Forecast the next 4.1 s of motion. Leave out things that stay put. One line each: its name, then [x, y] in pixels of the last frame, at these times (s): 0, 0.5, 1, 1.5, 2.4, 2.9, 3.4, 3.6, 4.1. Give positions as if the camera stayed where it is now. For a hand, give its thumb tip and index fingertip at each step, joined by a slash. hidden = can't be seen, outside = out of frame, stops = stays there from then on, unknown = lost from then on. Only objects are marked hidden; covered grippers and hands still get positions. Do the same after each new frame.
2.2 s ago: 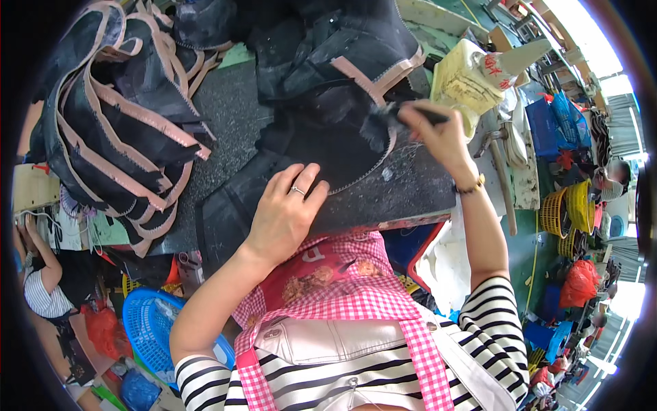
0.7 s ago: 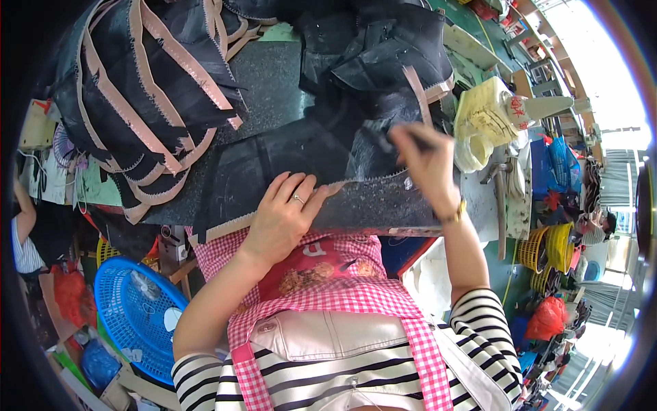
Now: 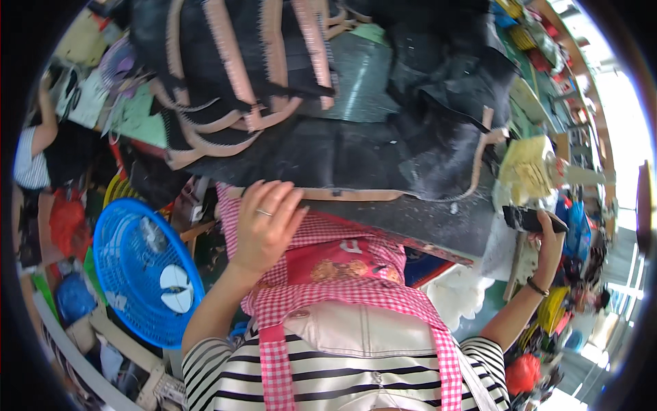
black glue brush: [532, 220] [381, 156] [332, 147] [453, 181] [537, 222] [523, 214] [515, 192] [522, 199] [451, 126]
black fabric panel with tan trim: [359, 156] [368, 158] [359, 166] [378, 163] [447, 88] outside stops
black fabric panel with tan trim: hidden hidden hidden hidden hidden [491, 100] [435, 148] [432, 147] [412, 163]
black fabric panel with tan trim: hidden hidden hidden hidden hidden hidden [519, 155] [509, 165] [484, 179]
left hand: [299, 209]/[298, 193] [298, 208]/[299, 189] [291, 212]/[290, 198] [283, 202]/[274, 181] [441, 68]/[434, 31] [464, 109]/[459, 60] [369, 181]/[378, 135] [410, 180]/[420, 124] [406, 173]/[393, 139]
right hand: [538, 209]/[534, 209] [373, 162]/[374, 161] [320, 151]/[321, 138] [449, 177]/[447, 176] [544, 215]/[536, 209] [530, 207]/[526, 207] [515, 188]/[517, 184] [525, 192]/[526, 187] [449, 119]/[450, 114]

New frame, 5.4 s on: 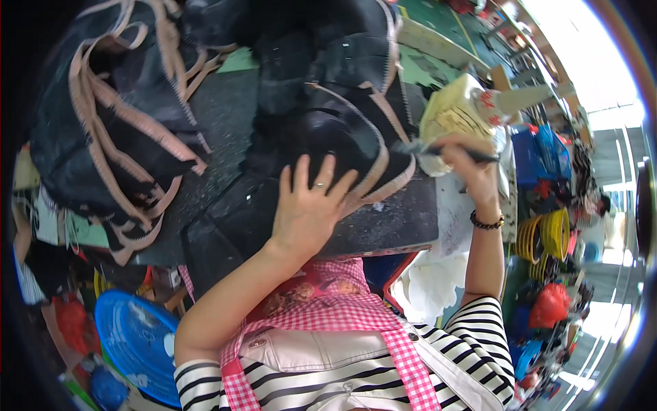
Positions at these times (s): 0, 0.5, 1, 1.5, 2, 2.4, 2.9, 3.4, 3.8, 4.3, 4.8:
black glue brush: [443, 151] [476, 168] [362, 148] [346, 197] [483, 179] [345, 155] [271, 186] [197, 195] [251, 225] [214, 173] [349, 181]
black fabric panel with tan trim: [293, 159] [285, 151] [277, 158] [282, 162] [290, 163] [280, 167] [266, 188] [242, 208] [240, 200] [273, 188] [296, 164]
left hand: [339, 201]/[353, 173] [315, 211]/[327, 185] [308, 213]/[307, 187] [298, 223]/[292, 184] [269, 233]/[274, 211] [258, 247]/[266, 220] [239, 257]/[228, 246] [222, 270]/[210, 265] [197, 274]/[178, 259] [210, 242]/[186, 226] [266, 177]/[239, 142]
right hand: [441, 152]/[437, 147] [484, 155]/[478, 154] [356, 154]/[355, 146] [345, 202]/[345, 191] [488, 165]/[480, 175] [344, 155]/[345, 149] [273, 202]/[272, 192] [196, 209]/[193, 195] [241, 234]/[241, 225] [198, 166]/[230, 171] [343, 178]/[354, 169]

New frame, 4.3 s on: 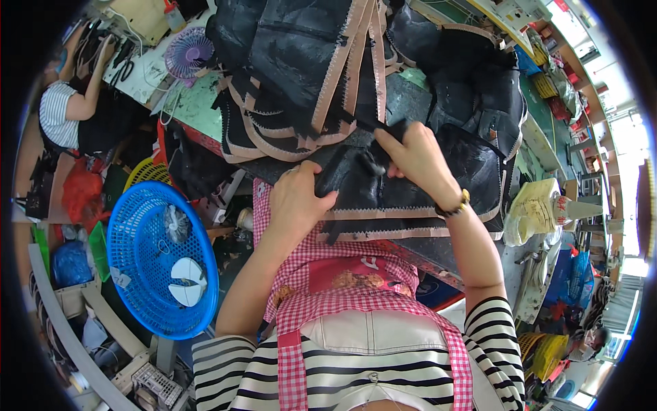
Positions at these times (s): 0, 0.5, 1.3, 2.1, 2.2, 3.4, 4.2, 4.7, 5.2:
black glue brush: [384, 146] [462, 210] [538, 256] [488, 172] [483, 168] [518, 238] [482, 229] [534, 254] [434, 219]
black fabric panel with tan trim: [411, 185] [426, 178] outside stops
black fabric panel with tan trim: [395, 227] [395, 227] [395, 227] [416, 203] [416, 201] [399, 179] [397, 184] [394, 193] [389, 186]
left hand: [331, 197]/[316, 171] [402, 175]/[393, 137] outside [446, 167]/[434, 168] [446, 166]/[434, 166] [430, 233]/[451, 218] [452, 198]/[452, 191] [389, 264]/[392, 255] [361, 234]/[371, 222]
right hand: [379, 132]/[392, 153] [461, 206]/[466, 204] [545, 248]/[538, 252] [505, 171]/[498, 174] [497, 165]/[493, 169] [519, 240]/[518, 237] [487, 225]/[484, 226] [541, 240]/[531, 243] [441, 212]/[440, 211]

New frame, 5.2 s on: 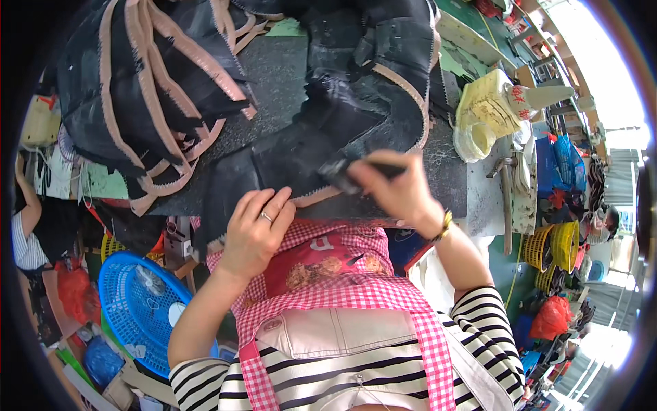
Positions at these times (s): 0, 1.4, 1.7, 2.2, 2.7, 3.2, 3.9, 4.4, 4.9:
black glue brush: [359, 174] [512, 144] [454, 139] [235, 180] [399, 111] [444, 120] [503, 113] [512, 155] [506, 149]
black fabric panel with tan trim: [318, 149] [330, 137] [325, 148] [316, 147] [319, 159] [322, 147] [276, 89] [76, 45] [76, 45]
black fabric panel with tan trim: hidden hidden hidden hidden hidden hidden hidden [425, 27] [382, 55]
left hand: [284, 223]/[289, 206] [189, 196]/[191, 188] [207, 220]/[208, 214] [222, 216]/[227, 216] [196, 235]/[190, 226] [306, 112]/[298, 97] [181, 24]/[182, 11] [306, 17]/outside [339, 64]/[319, 57]
right hand: [363, 163]/[364, 161] [505, 134]/[505, 138] [459, 120]/[451, 128] [234, 193]/[246, 184] [384, 103]/[386, 115] [443, 108]/[435, 115] [520, 123]/[515, 110] [525, 146]/[515, 155] [510, 139]/[504, 149]

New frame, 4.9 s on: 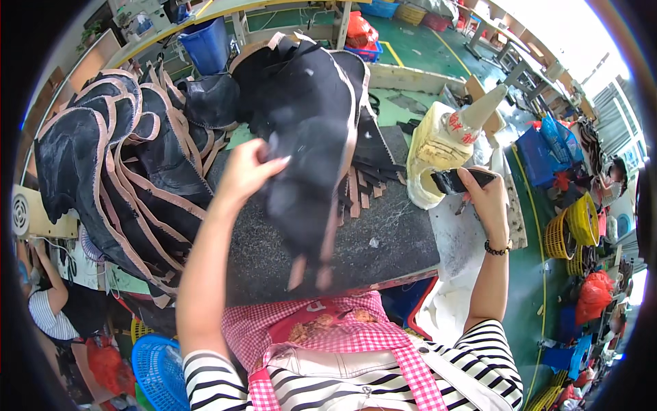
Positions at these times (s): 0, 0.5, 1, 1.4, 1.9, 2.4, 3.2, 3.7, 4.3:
black glue brush: [460, 181] [447, 181] [448, 178] [444, 210] [301, 193] [360, 172] [448, 181] [358, 160] [339, 267]
black fabric panel with tan trim: [308, 149] [284, 185] [311, 236] [289, 242] [283, 252] [287, 244] [301, 219] [283, 233] [286, 240]
left hand: [283, 164]/[266, 162] [299, 221]/[308, 193] [336, 206]/[330, 202] [313, 252]/[292, 211] [298, 236]/[291, 215] [293, 246]/[281, 221] [334, 256]/[335, 230] [314, 267]/[315, 248] [303, 276]/[304, 264]
right hand: [460, 170]/[461, 180] [444, 173]/[450, 174] [446, 171]/[451, 172] [441, 189]/[440, 197] [287, 193]/[298, 192] [348, 171]/[354, 167] [447, 176]/[451, 175] [355, 157]/[354, 161] [342, 265]/[342, 255]

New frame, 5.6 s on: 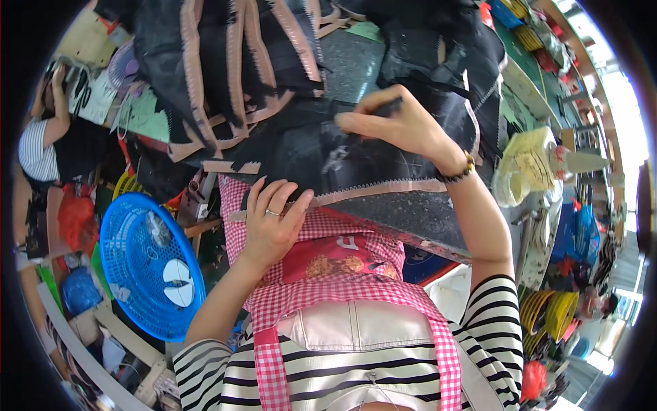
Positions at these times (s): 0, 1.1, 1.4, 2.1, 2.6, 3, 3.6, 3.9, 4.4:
black glue brush: [354, 128] [347, 169] [469, 166] [473, 174] [423, 101] [567, 153] [528, 195] [506, 176] [413, 89]
black fabric panel with tan trim: [370, 154] [359, 162] [377, 161] [383, 160] [379, 167] [412, 68] outside stops
black fabric panel with tan trim: [262, 139] [262, 139] [262, 139] [262, 139] [262, 139] [262, 139] [394, 142] [384, 151] [369, 170]
left hand: [298, 210]/[308, 194] [269, 196]/[262, 183] [260, 207]/[259, 193] [363, 146]/[360, 126] [370, 143]/[366, 128] [384, 51]/[389, 31] [408, 112]/[401, 68] [415, 117]/[404, 96] [386, 113]/[365, 118]
right hand: [357, 130]/[364, 138] [340, 185]/[343, 178] [460, 176]/[459, 170] [467, 162]/[462, 167] [421, 91]/[428, 105] [591, 166]/[572, 150] [537, 189]/[532, 200] [517, 161]/[504, 171] [413, 77]/[416, 89]

